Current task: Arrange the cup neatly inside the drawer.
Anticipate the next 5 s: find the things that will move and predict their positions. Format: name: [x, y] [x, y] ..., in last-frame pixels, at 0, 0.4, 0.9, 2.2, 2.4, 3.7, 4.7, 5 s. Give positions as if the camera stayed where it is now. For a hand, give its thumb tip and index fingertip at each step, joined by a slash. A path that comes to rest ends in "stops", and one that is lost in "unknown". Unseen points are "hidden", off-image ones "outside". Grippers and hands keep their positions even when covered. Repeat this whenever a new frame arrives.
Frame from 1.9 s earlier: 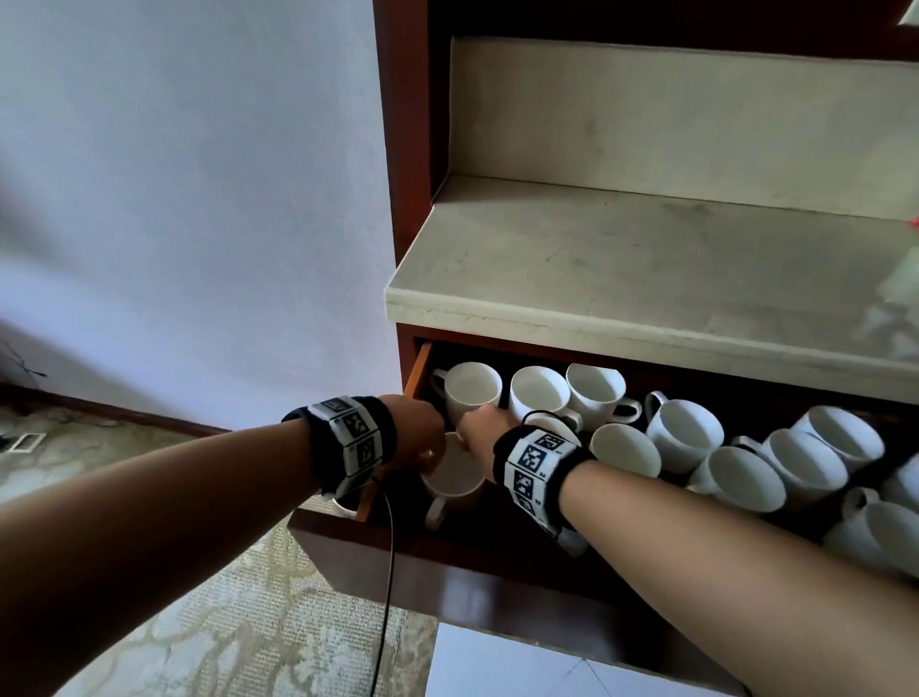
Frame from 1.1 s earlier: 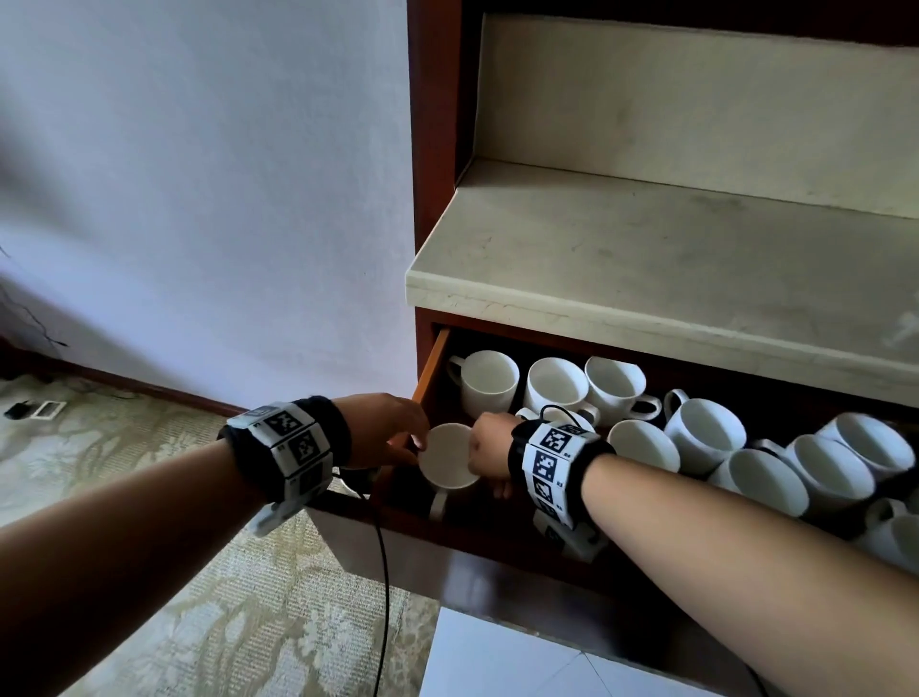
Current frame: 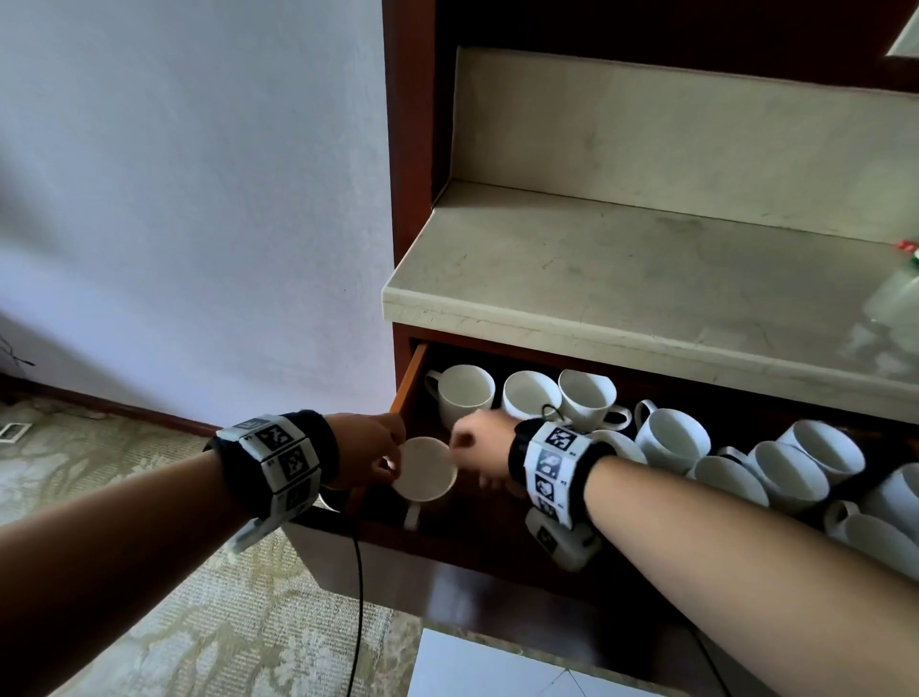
white mug: [524, 438] [523, 464] [527, 462] [486, 497] [486, 494] [488, 497] [483, 505] [485, 504]
left hand: [397, 479]/[400, 477] [409, 443]/[413, 437] [413, 429]/[414, 422] [438, 434]/[438, 426] [427, 411]/[425, 404] [422, 436]/[421, 427] [433, 449]/[434, 448] [421, 449]/[418, 446]
right hand: [447, 451]/[464, 467] [503, 464]/[536, 458] [549, 473]/[542, 459] [500, 522]/[497, 516] [498, 526]/[492, 514] [470, 456]/[499, 442] [507, 494]/[520, 495] [474, 415]/[490, 396]

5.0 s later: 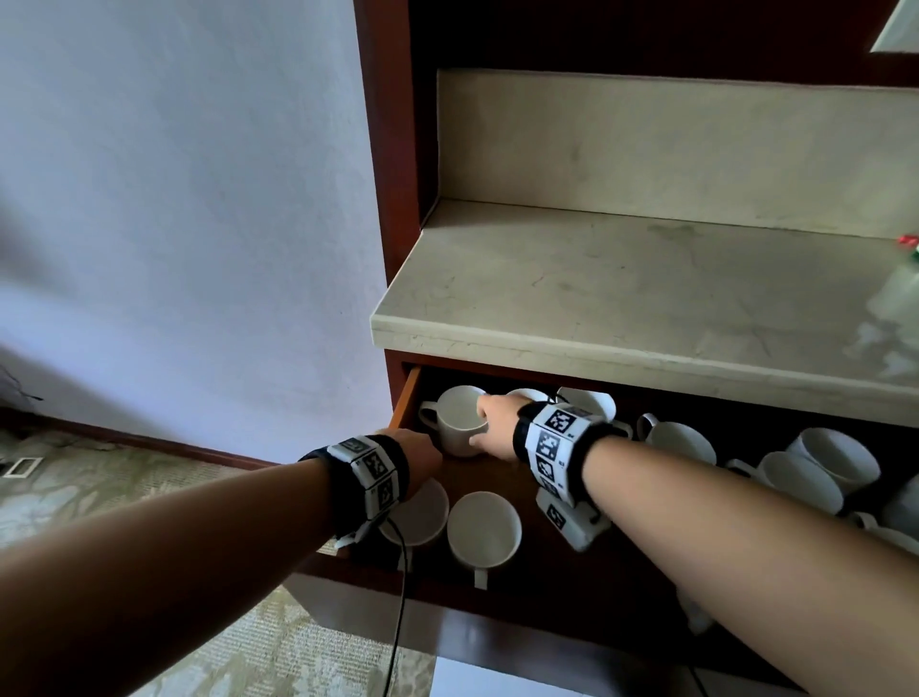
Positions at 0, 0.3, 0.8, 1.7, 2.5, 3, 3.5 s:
white mug: [462, 418] [462, 416] [464, 413] [566, 531] [561, 547] [570, 548] [588, 568]
left hand: [417, 477]/[414, 474] [424, 446]/[429, 435] [419, 398]/[450, 374] [498, 490]/[519, 458] [481, 492]/[514, 497] [485, 496]/[509, 486] [573, 459]/[576, 458]
right hand: [470, 439]/[486, 418] [466, 449]/[471, 421] [485, 436]/[494, 434] [595, 556]/[601, 550] [598, 575]/[582, 562] [626, 579]/[573, 555] [733, 564]/[745, 552]

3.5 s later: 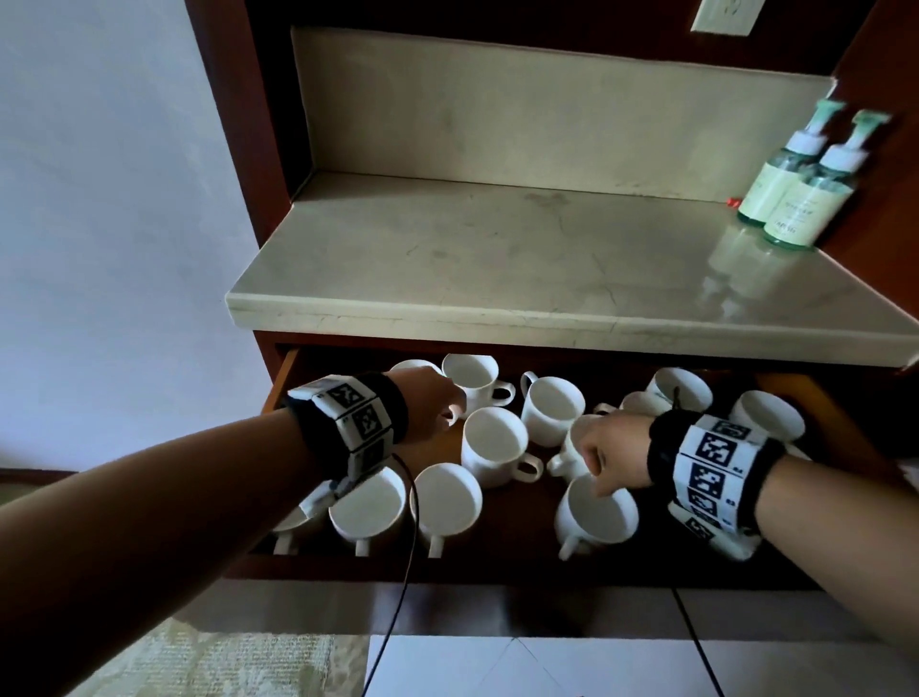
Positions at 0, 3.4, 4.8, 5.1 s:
white mug: [495, 446] [588, 509] [599, 528] [599, 528]
white mug: [596, 516] [526, 506] [532, 541] [532, 541]
white mug: [583, 444] [583, 444] hidden [659, 510]
left hand: [448, 420]/[454, 419] [502, 522]/[521, 512] unknown
right hand: [590, 493]/[600, 481] [610, 531]/[577, 529] unknown

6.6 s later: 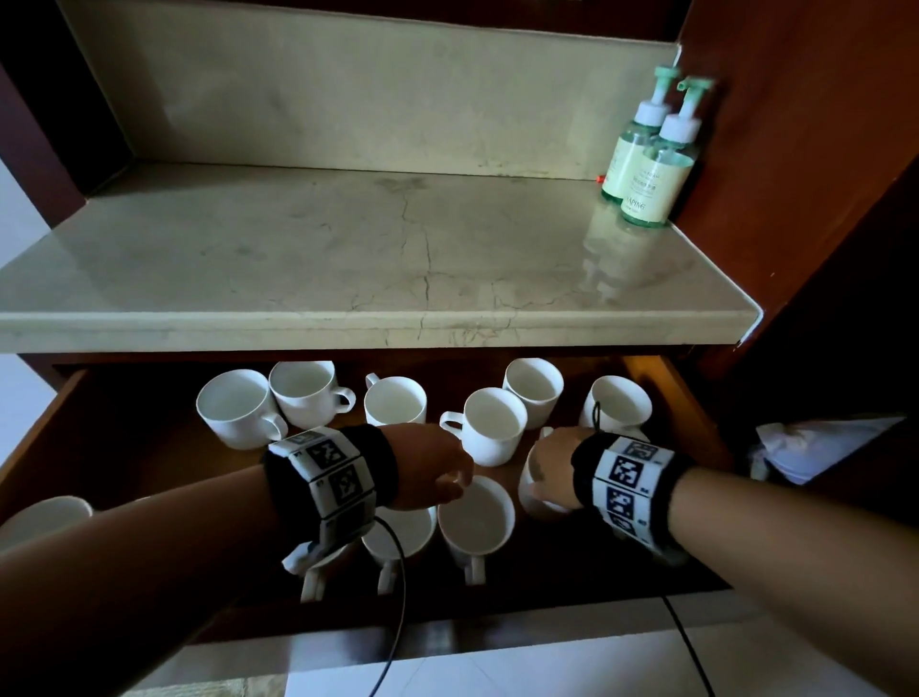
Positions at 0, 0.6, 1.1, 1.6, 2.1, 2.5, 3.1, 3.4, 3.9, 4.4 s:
white mug: [544, 481] [544, 480] [549, 482] [541, 470] [550, 501] [548, 515] stops
white mug: [623, 442] [623, 442] [623, 442] [623, 442] [623, 442] [623, 442] [623, 464] [624, 478] [619, 489] [623, 513]
left hand: [463, 484]/[467, 481] [443, 483]/[453, 483] [490, 472]/[492, 469] [520, 468]/[543, 438] [518, 494]/[527, 493] [526, 507]/[527, 511] [544, 480]/[549, 466] [573, 472]/[569, 461] [554, 484]/[548, 477] [535, 503]/[552, 463]
right hand: [523, 486]/[561, 485] [548, 481]/[543, 457] [545, 496]/[562, 494] [575, 473]/[557, 464] [582, 512]/[571, 517] [580, 520]/[558, 525] [614, 477]/[653, 467] [610, 475]/[639, 475] [612, 495]/[635, 493] [594, 529]/[618, 519]

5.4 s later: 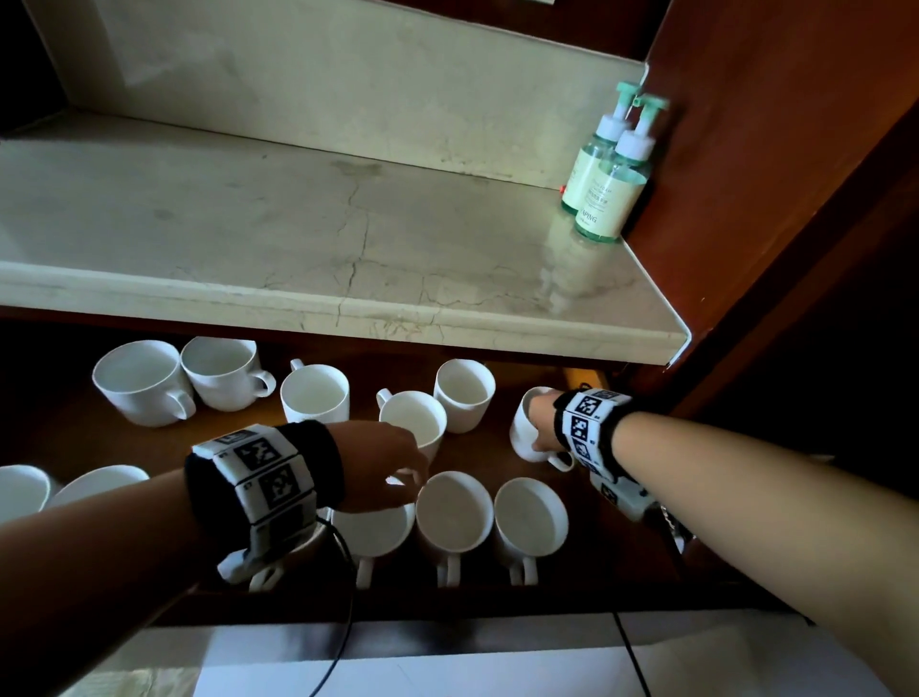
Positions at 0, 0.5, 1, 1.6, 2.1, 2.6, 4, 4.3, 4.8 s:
white mug: [142, 382] [142, 382] [142, 382] [142, 382] [142, 382] [142, 382] [144, 378] [124, 390] [113, 388]
white mug: [538, 425] [558, 473] [586, 509] [591, 526] [603, 538] [613, 521] hidden hidden hidden
left hand: [419, 489]/[429, 484] [433, 508]/[444, 489] [443, 509]/[455, 492] [469, 496]/[478, 481] [531, 493]/[529, 466] [521, 477]/[520, 456] [111, 395]/[126, 394] [56, 391]/[95, 391] outside
right hand: [526, 461]/[547, 430] [554, 488]/[555, 464] [579, 530]/[579, 515] [569, 547]/[592, 538] [573, 543]/[594, 532] [561, 472]/[583, 475] [230, 442]/[257, 440] [150, 433]/[183, 431] [101, 430]/[126, 413]

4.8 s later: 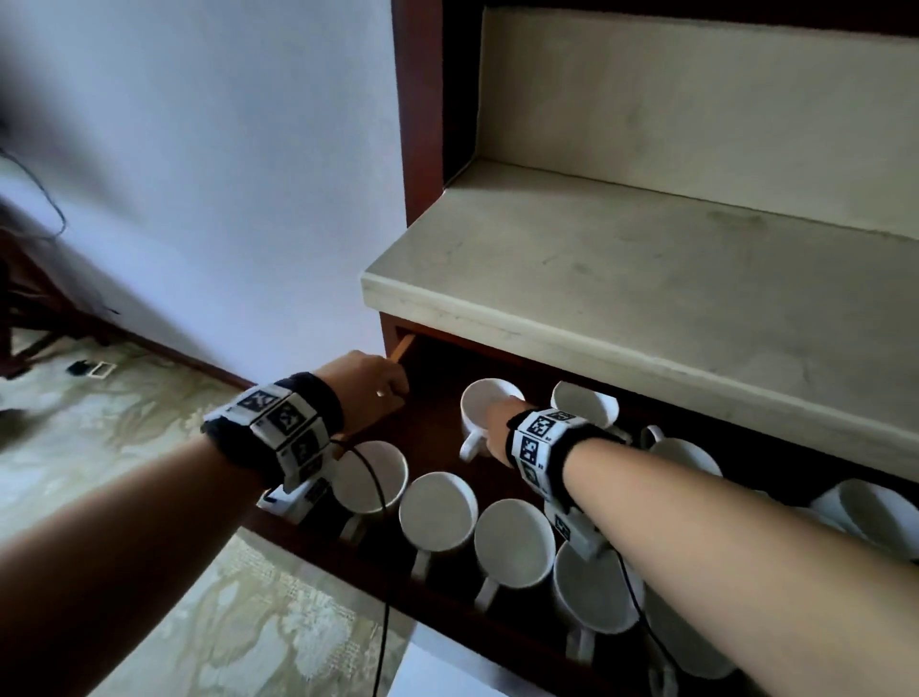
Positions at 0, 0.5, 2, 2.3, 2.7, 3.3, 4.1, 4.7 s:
white mug: [490, 412] [429, 395] [422, 403] stops
white mug: [584, 408] [584, 408] [514, 419] [478, 416] [482, 416] [477, 421] stops
white mug: [684, 458] [684, 458] [684, 458] [684, 458] [684, 458] hidden hidden [654, 466]
left hand: [402, 394]/[407, 386] [385, 404]/[401, 380] [395, 422]/[413, 408] [399, 421]/[416, 406] [399, 430]/[416, 412] [403, 425]/[419, 410] [401, 431]/[412, 418] [397, 427]/[415, 410]
right hand: [485, 451]/[491, 435] [434, 419]/[437, 408] [513, 431]/[518, 429] [466, 437]/[473, 439] [459, 433]/[467, 428] [482, 454]/[498, 431] [501, 425]/[510, 410] [648, 474]/[663, 475]

